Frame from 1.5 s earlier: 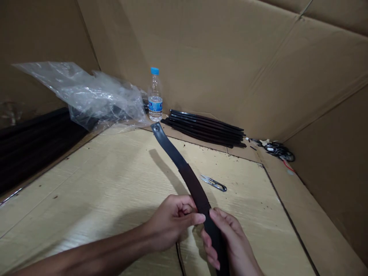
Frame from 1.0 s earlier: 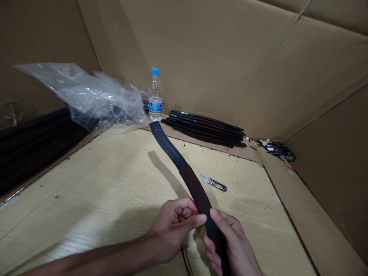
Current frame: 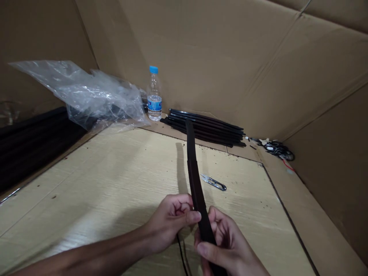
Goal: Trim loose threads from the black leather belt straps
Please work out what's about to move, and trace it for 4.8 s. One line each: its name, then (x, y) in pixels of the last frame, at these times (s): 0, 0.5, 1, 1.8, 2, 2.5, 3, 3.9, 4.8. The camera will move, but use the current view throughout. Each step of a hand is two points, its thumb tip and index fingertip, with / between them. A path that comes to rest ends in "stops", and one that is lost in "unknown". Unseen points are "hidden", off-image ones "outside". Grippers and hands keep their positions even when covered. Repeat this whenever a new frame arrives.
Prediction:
thin dark brown cord: (182, 254) (182, 253) (186, 260) (184, 254) (182, 251) stops
left hand: (203, 214)/(195, 220) (202, 212)/(201, 221) (209, 223)/(207, 236) (203, 211)/(194, 220) (199, 204)/(191, 212) (205, 217)/(198, 214) (205, 221)/(201, 220) (201, 210)/(188, 217) (200, 218)/(198, 210)
right hand: (198, 245)/(206, 233) (204, 220)/(204, 225) (209, 207)/(200, 248) (213, 204)/(197, 232) (208, 210)/(201, 237) (201, 234)/(198, 230) (208, 210)/(205, 226) (210, 211)/(209, 224) (200, 244)/(203, 235)

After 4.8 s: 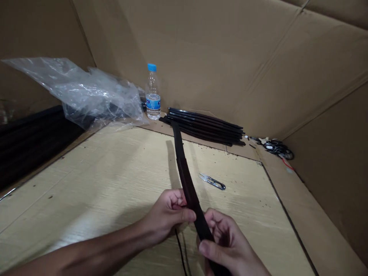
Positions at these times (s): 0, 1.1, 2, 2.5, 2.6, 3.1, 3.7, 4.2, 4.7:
curved black strap with brown wrapped middle: (188, 185) (187, 182) (195, 181) (195, 178) (195, 178) (190, 182) (194, 186) (193, 180) (189, 183)
left hand: (198, 218)/(197, 210) (200, 212)/(195, 205) (198, 207)/(185, 212) (198, 200)/(187, 206) (201, 206)/(189, 207) (203, 214)/(190, 214) (204, 225)/(193, 217) (201, 209)/(185, 209) (203, 215)/(187, 212)
right hand: (198, 245)/(201, 235) (197, 234)/(195, 229) (200, 243)/(204, 228) (209, 214)/(210, 216) (206, 219)/(204, 213) (204, 221)/(205, 222) (196, 245)/(196, 228) (212, 218)/(206, 216) (201, 233)/(196, 218)

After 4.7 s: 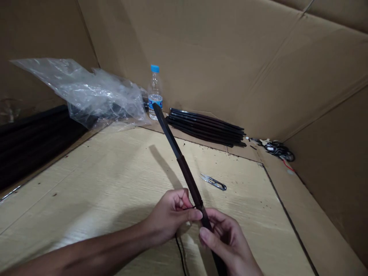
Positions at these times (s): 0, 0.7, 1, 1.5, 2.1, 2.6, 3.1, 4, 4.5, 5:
curved black strap with brown wrapped middle: (191, 182) (189, 182) (198, 182) (187, 186) (191, 181) (196, 184) (198, 178) (191, 183) stops
left hand: (204, 215)/(188, 211) (206, 228)/(188, 211) (205, 220)/(186, 214) (207, 230)/(197, 212) (203, 212)/(187, 210) (207, 232)/(189, 217) (202, 212)/(188, 211) (209, 224)/(199, 222) (205, 215)/(187, 213) (205, 213)/(188, 213)
right hand: (203, 232)/(198, 218) (204, 235)/(199, 206) (199, 232)/(206, 227) (202, 232)/(195, 214) (210, 222)/(208, 220) (198, 245)/(207, 226) (213, 216)/(212, 218) (210, 219)/(210, 220) (212, 213)/(209, 214) (212, 216)/(209, 217)

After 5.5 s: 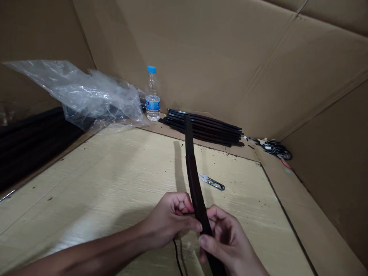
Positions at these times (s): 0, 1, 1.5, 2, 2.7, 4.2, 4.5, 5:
curved black strap with brown wrapped middle: (194, 184) (196, 186) (195, 184) (189, 189) (194, 188) (192, 183) (188, 186) (186, 182)
thin dark brown cord: (177, 257) (187, 262) (185, 255) (185, 257) (188, 260) (183, 256) stops
left hand: (206, 233)/(193, 217) (211, 221)/(202, 230) (204, 214)/(195, 220) (204, 225)/(200, 219) (206, 218)/(189, 225) (201, 217)/(190, 214) (204, 220)/(195, 219) (203, 222)/(195, 214)
right hand: (199, 242)/(200, 226) (208, 206)/(209, 231) (212, 210)/(210, 229) (198, 236)/(199, 230) (211, 204)/(207, 226) (205, 222)/(199, 212) (199, 235)/(204, 229) (204, 231)/(198, 210)

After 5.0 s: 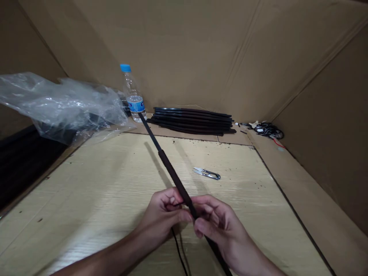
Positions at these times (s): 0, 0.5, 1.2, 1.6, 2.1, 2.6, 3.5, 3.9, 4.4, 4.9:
curved black strap with brown wrapped middle: (176, 179) (185, 177) (181, 177) (178, 178) (184, 175) (179, 179) (186, 175) (179, 175) (182, 179) (183, 179)
left hand: (196, 215)/(189, 209) (195, 206)/(178, 213) (193, 205)/(182, 214) (196, 216)/(188, 210) (193, 200)/(180, 209) (196, 211)/(191, 209) (194, 212)/(182, 217) (198, 220)/(189, 207) (198, 213)/(183, 219) (198, 210)/(183, 220)
right hand: (196, 224)/(192, 204) (196, 216)/(205, 219) (201, 212)/(202, 216) (190, 236)/(189, 213) (202, 205)/(204, 216) (191, 232)/(199, 218) (195, 222)/(206, 222) (194, 222)/(191, 202) (202, 201)/(203, 217) (204, 200)/(205, 221)

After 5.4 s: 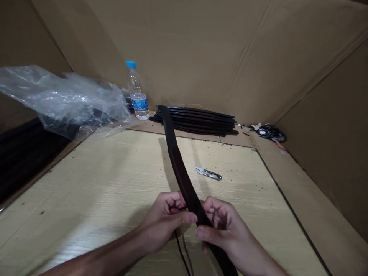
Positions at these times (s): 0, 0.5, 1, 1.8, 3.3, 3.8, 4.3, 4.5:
curved black strap with brown wrapped middle: (183, 179) (190, 179) (188, 172) (181, 178) (184, 178) (188, 177) (189, 172) (193, 172)
left hand: (202, 221)/(199, 213) (203, 217)/(201, 227) (195, 198)/(187, 210) (202, 218)/(204, 209) (202, 223)/(206, 214) (202, 221)/(201, 221) (195, 203)/(187, 211) (196, 200)/(183, 209)
right hand: (193, 231)/(201, 222) (204, 201)/(206, 224) (202, 206)/(205, 209) (189, 233)/(203, 220) (193, 236)/(196, 220) (204, 202)/(198, 234) (203, 208)/(193, 222) (195, 223)/(193, 230)

